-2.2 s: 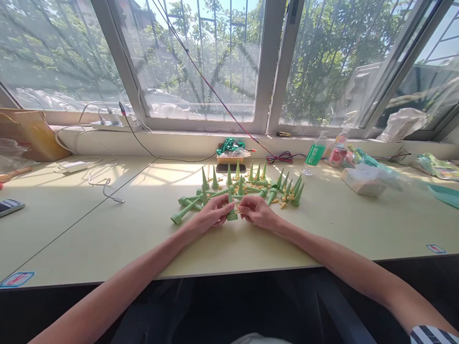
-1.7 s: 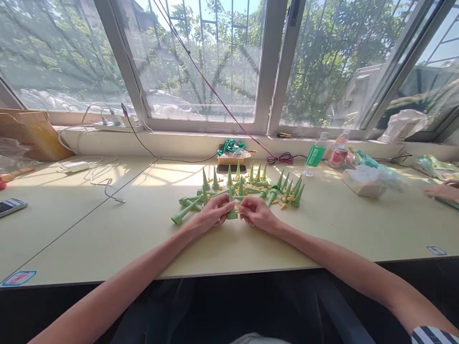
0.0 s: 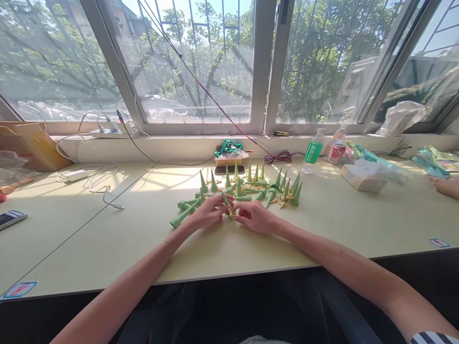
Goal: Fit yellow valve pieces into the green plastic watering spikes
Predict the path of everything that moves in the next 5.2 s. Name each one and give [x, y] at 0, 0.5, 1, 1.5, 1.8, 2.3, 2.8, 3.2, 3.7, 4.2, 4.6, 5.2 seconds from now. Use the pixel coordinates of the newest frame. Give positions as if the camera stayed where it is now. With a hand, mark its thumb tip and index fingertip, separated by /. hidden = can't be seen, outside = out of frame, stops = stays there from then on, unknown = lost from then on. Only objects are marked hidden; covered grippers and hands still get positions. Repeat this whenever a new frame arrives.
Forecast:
left hand: [232, 206]/[235, 201] [231, 200]/[229, 208] [232, 200]/[226, 210] [230, 200]/[224, 210] [231, 201]/[223, 210] [231, 200]/[223, 210] [233, 203]/[223, 211] [236, 212]/[233, 208] [238, 211]/[236, 209] [238, 211]/[235, 212] [238, 211]/[235, 211] [234, 212]/[232, 205]
right hand: [236, 219]/[234, 217] [236, 220]/[230, 214] [233, 222]/[228, 215] [232, 222]/[227, 217] [232, 223]/[227, 217] [233, 222]/[227, 215] [245, 210]/[243, 209] [243, 206]/[244, 209] [242, 209]/[242, 212] [242, 210]/[242, 213] stops

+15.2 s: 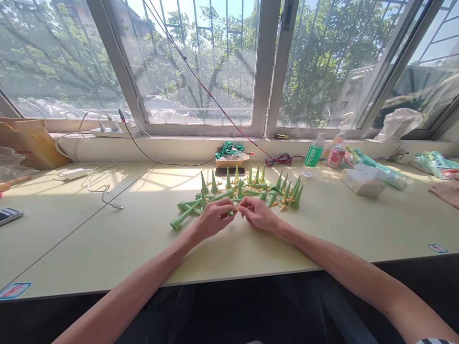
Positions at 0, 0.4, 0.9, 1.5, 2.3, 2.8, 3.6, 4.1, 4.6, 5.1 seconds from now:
right hand: [238, 207]/[241, 212] [237, 210]/[242, 215] [237, 212]/[241, 217] [237, 211]/[243, 219] [239, 209]/[244, 219] [239, 208]/[246, 220] [240, 206]/[249, 219] [245, 196]/[251, 208] [239, 206]/[239, 205] [240, 206]/[245, 209]

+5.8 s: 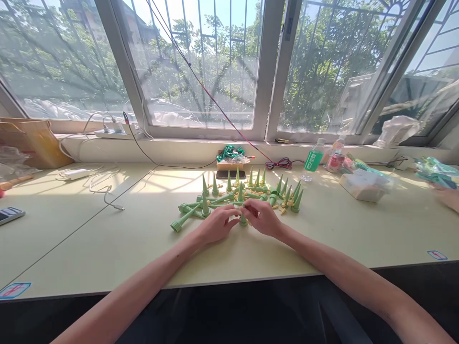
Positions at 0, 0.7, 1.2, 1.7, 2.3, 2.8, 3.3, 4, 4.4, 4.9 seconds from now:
green plastic watering spike: [243, 217] [258, 181] [271, 178] [270, 181] [270, 185] [272, 185] [272, 184] stops
left hand: [238, 219]/[241, 220] [236, 215]/[234, 224] [237, 219]/[234, 228] stops
right hand: [242, 208]/[248, 215] [260, 173]/[262, 178] [270, 168]/[268, 169] unknown

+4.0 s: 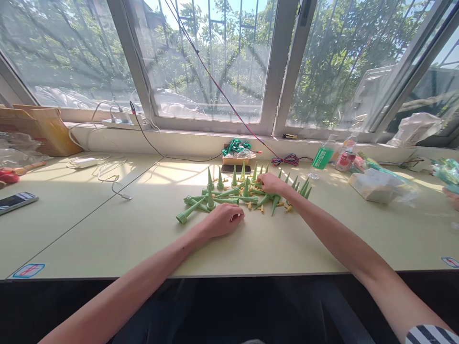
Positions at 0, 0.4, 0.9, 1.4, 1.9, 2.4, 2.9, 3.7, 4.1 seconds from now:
green plastic watering spike: [257, 189] [257, 189] [257, 189] [257, 189] [256, 189] [251, 169] [239, 199] stops
left hand: [240, 216]/[240, 224] [240, 216]/[240, 224] [240, 217]/[239, 224] [240, 217]/[240, 224] [240, 217]/[241, 224] [244, 212]/[238, 222] [240, 198]/[241, 201] [243, 201]/[233, 208] [240, 200]/[235, 205]
right hand: [264, 188]/[259, 185] [264, 190]/[259, 184] [264, 189]/[260, 185] [250, 181]/[245, 180] [250, 182]/[247, 180] [261, 170]/[260, 166] [244, 199]/[248, 201] [236, 216]/[236, 214] [247, 198]/[244, 197]

